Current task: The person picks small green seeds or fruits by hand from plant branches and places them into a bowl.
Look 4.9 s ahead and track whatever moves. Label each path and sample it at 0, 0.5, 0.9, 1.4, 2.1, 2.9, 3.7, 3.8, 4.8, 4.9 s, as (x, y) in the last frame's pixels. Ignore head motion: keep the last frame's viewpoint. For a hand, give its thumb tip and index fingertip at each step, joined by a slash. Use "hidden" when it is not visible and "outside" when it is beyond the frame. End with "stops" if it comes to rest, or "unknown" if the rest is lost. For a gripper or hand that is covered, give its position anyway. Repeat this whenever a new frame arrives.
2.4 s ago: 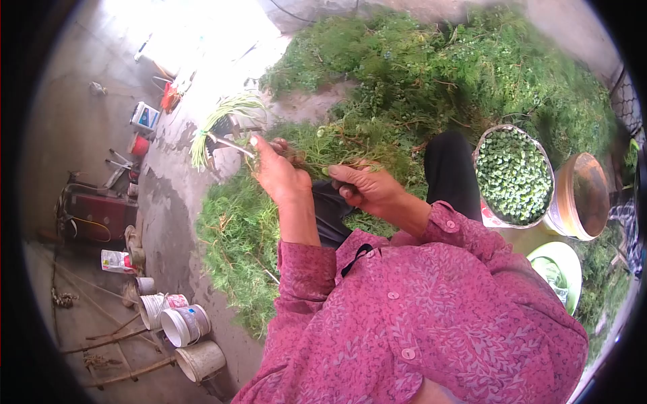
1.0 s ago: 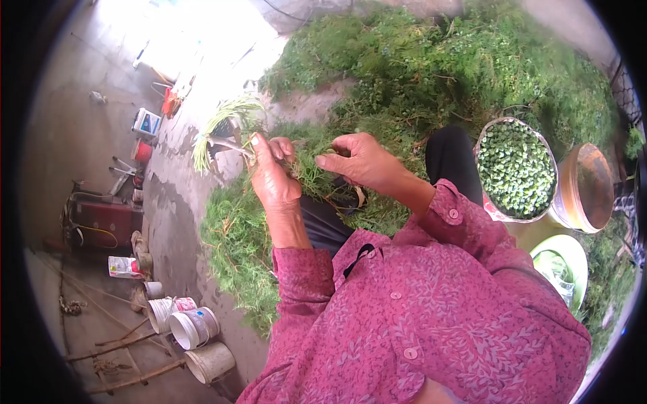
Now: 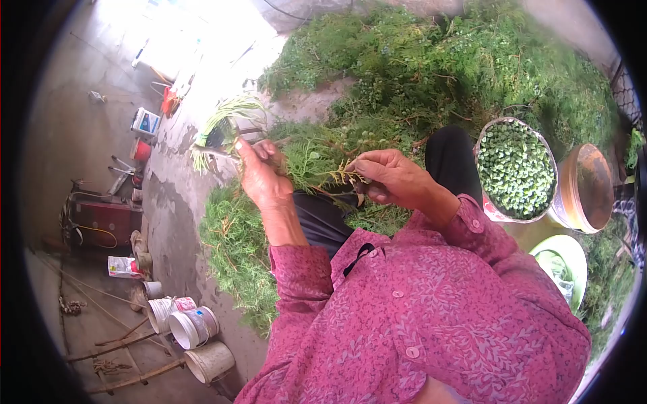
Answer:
green cypress branch with woody stem: (313, 167) (339, 161) (332, 169) (326, 163) (321, 163) (309, 164) (301, 159) (303, 159) (292, 172) (291, 171)
left hand: (237, 141)/(258, 155) (324, 141)/(315, 137) (302, 144)/(290, 145) (299, 138)/(289, 141) (251, 152)/(264, 152) (250, 153)/(265, 152) (266, 154)/(270, 152) (267, 155)/(272, 153) (235, 163)/(249, 155) (237, 161)/(252, 150)
right hand: (360, 165)/(352, 178) (341, 139)/(347, 155) (379, 125)/(368, 123) (346, 170)/(349, 170) (522, 134)/(527, 135) (331, 176)/(334, 160) (310, 159)/(319, 151) (314, 161)/(322, 152) (314, 168)/(306, 173) (302, 173)/(296, 169)

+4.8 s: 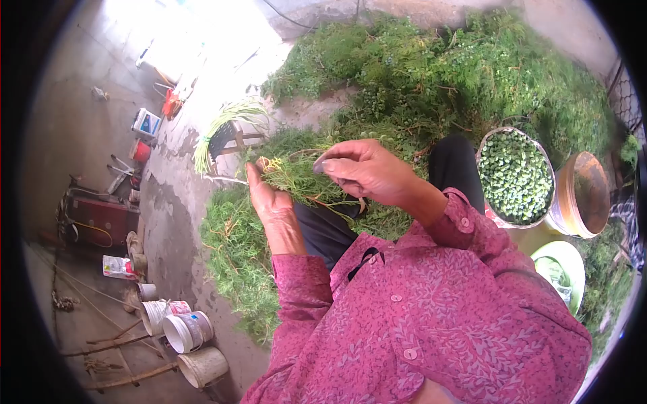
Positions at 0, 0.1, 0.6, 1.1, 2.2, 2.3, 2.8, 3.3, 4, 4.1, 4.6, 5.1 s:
green cypress branch with woody stem: (301, 175) (301, 173) (303, 173) (307, 174) (315, 171) (316, 171) (320, 170) (318, 171) (306, 176) (304, 172) (273, 173) (272, 185)
left hand: (246, 163)/(259, 155) (248, 161)/(263, 151) (252, 158)/(269, 152) (247, 159)/(260, 153) (257, 160)/(276, 159) (257, 161)/(275, 159) (265, 157)/(283, 154) (262, 157)/(279, 155) (212, 171)/(220, 164) (203, 175)/(215, 162) (190, 211)/(199, 199) (195, 212)/(203, 202)
right hand: (331, 167)/(322, 172) (317, 172)/(310, 168) (313, 161)/(311, 155) (340, 173)/(334, 179) (321, 162)/(316, 164) (323, 162)/(323, 167) (329, 152)/(323, 164) (328, 174)/(326, 183) (378, 153)/(347, 181) (384, 151)/(354, 179) (499, 131)/(494, 125) (523, 151)/(527, 148)

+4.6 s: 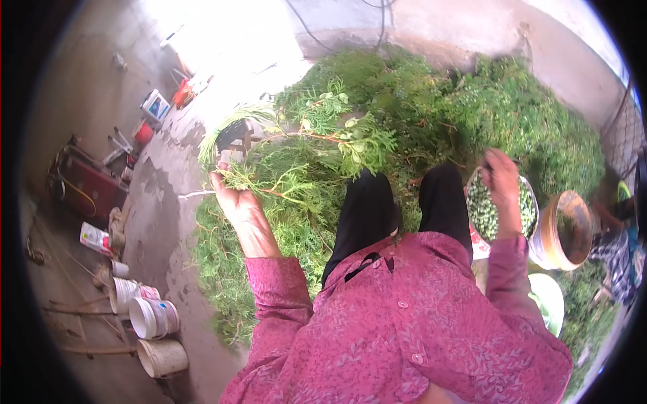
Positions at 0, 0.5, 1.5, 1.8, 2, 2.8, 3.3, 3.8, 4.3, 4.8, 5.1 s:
green cypress branch with woody stem: (293, 157) (287, 169) (265, 131) (253, 136) (270, 151) (289, 159) (287, 152) (301, 135) (283, 147) (274, 158) (279, 160)
left hand: (208, 172)/(219, 164) (209, 178)/(218, 171) (210, 63)/(217, 58) (219, 83)/(226, 73) (218, 142)/(226, 144) (272, 144)/(286, 147) (270, 135)/(287, 137) (274, 127)/(294, 130) (262, 131)/(283, 134) (233, 145)/(247, 142) (242, 144)/(256, 142)
right hand: (489, 153)/(485, 149) (510, 180)/(514, 179) (331, 157)/(319, 109) (291, 151)/(304, 150) (297, 149)/(303, 156) (309, 129)/(305, 131) (306, 161)/(300, 152) (305, 169)/(306, 161) (308, 152)/(304, 145) (313, 145)/(312, 147) (305, 166)/(310, 157)

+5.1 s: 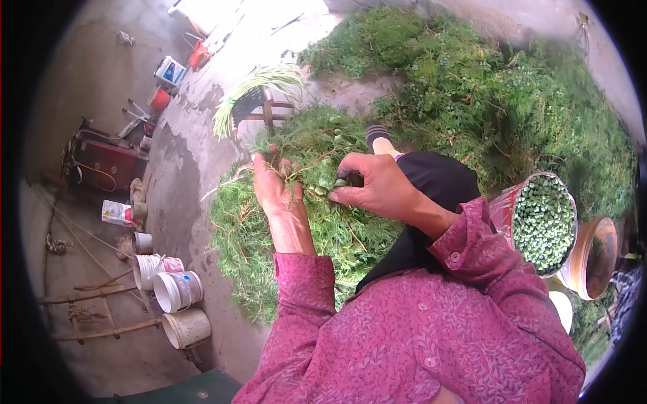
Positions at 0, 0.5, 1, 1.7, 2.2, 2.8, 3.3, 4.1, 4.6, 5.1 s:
green cypress branch with woody stem: (301, 172) (299, 177) (300, 177) (303, 178) (293, 188) (301, 181) (306, 181) (316, 173) (314, 196) (323, 198)
left hand: (250, 155)/(269, 147) (250, 164)/(267, 158) (254, 151)/(276, 148) (260, 151)/(284, 150) (237, 176)/(256, 167) (253, 169)/(269, 162) (257, 161)/(276, 156) (268, 151)/(289, 146) (265, 166)/(281, 164) (276, 167)/(287, 162)
right hand: (337, 197)/(343, 177) (350, 166)/(347, 169) (338, 209)/(330, 188) (339, 203)/(341, 213) (351, 178)/(348, 179) (350, 213)/(349, 211) (340, 191)/(336, 188) (340, 200)/(338, 194) (516, 176)/(513, 170) (542, 214)/(544, 206)

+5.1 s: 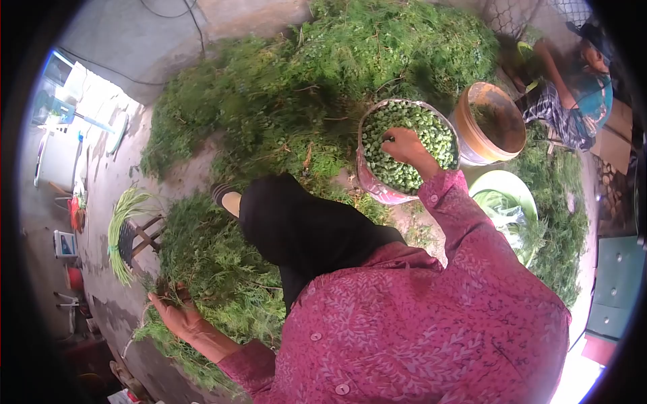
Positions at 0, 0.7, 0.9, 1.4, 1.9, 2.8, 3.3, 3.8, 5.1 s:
green cypress branch with woody stem: (197, 288) (179, 289) (180, 287) (180, 285) (173, 281) (182, 294) (180, 282) (173, 290) (176, 288)
left hand: (151, 291)/(156, 281) (139, 306)/(141, 292) (144, 307)/(143, 291) (144, 296)/(149, 284) (144, 293)/(152, 281) (144, 314)/(147, 303) (143, 298)/(148, 287) (134, 310)/(137, 299) (133, 304)/(135, 291)
right hand: (388, 144)/(387, 135) (242, 199)/(246, 198) (198, 290)/(198, 280) (201, 310)/(201, 300) (186, 290)/(175, 270) (187, 279)/(192, 280) (207, 301)/(205, 289) (195, 298)/(196, 289) (214, 303)/(214, 313)

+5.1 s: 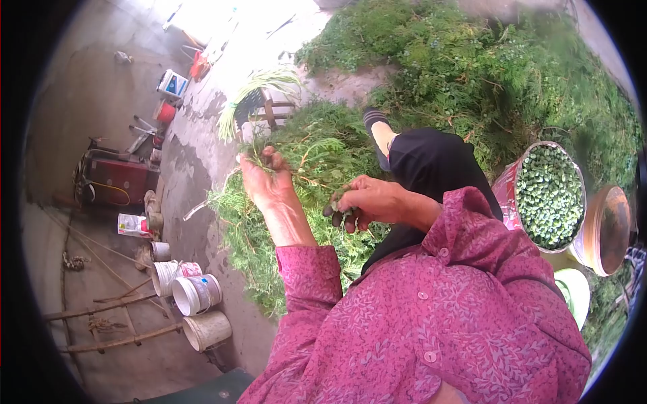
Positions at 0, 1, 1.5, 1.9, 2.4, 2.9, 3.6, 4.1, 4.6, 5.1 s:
green cypress branch with woody stem: (298, 169) (317, 163) (314, 168) (325, 166) (329, 165) (308, 174) (324, 175) (291, 165) (294, 166) (330, 173)
left hand: (240, 156)/(252, 147) (264, 147)/(278, 140) (259, 149)/(273, 141) (271, 145)/(290, 139) (272, 142)/(294, 138) (270, 152)/(280, 147) (290, 154)/(305, 147) (248, 163)/(263, 153) (249, 161)/(263, 153) (322, 166)/(330, 162)
right hand: (340, 206)/(329, 214) (332, 182)/(335, 184) (335, 176)/(332, 180) (341, 167)/(338, 176) (345, 176)/(346, 183) (528, 142)/(521, 134) (586, 228)/(585, 225) (499, 129)/(493, 128) (354, 164)/(341, 152) (347, 167)/(348, 168)

